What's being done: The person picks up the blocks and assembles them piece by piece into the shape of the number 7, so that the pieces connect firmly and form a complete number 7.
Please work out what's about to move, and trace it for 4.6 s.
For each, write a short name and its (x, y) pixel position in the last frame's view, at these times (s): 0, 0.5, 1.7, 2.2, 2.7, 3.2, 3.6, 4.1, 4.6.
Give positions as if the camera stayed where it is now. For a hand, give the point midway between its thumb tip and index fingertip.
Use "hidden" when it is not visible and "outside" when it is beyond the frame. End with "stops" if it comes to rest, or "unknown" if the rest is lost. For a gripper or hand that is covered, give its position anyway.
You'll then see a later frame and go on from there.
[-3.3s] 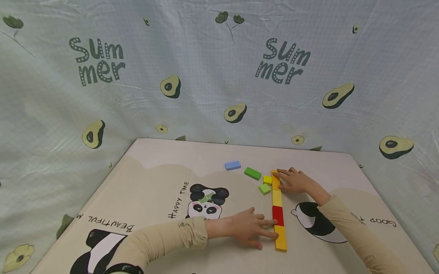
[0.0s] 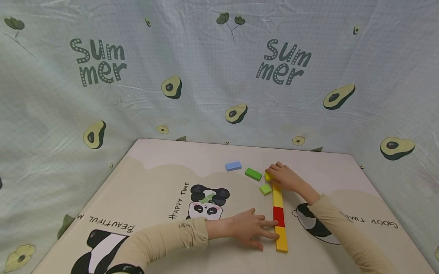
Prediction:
small yellow block: (269, 177) (274, 170) stops
right hand: (265, 177) (271, 171) (271, 167) stops

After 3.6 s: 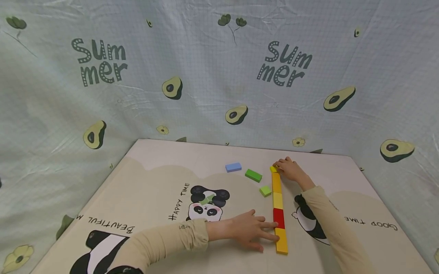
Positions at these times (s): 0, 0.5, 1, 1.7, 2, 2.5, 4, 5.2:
long green block: (253, 176) (253, 176) (253, 176) (253, 176) (253, 176) (253, 176) (256, 174) (262, 171)
right hand: (273, 169) (273, 169) (274, 167) (266, 172) (260, 175) (254, 175) (254, 175) (263, 172)

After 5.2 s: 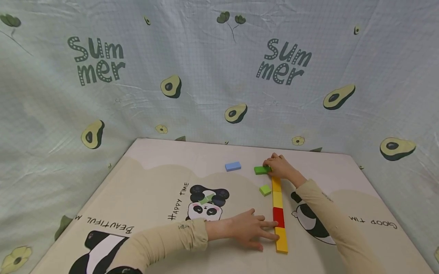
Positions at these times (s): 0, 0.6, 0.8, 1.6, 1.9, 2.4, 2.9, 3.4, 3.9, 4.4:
right hand: (263, 170) (262, 170) (262, 170) (263, 169) (264, 169) (266, 173) (267, 179) (263, 188) (261, 191) (261, 192)

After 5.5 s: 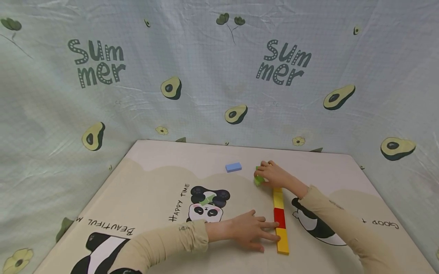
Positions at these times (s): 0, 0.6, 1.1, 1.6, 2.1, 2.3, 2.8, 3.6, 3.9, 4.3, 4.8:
small light green block: (259, 180) (254, 172) (252, 170) (251, 169) (251, 169) (252, 169) (252, 169) (252, 169) (252, 169) hidden hidden
right hand: (255, 181) (250, 173) (247, 169) (247, 169) (248, 170) (248, 170) (248, 170) (248, 169) (245, 168) (239, 166) (234, 168)

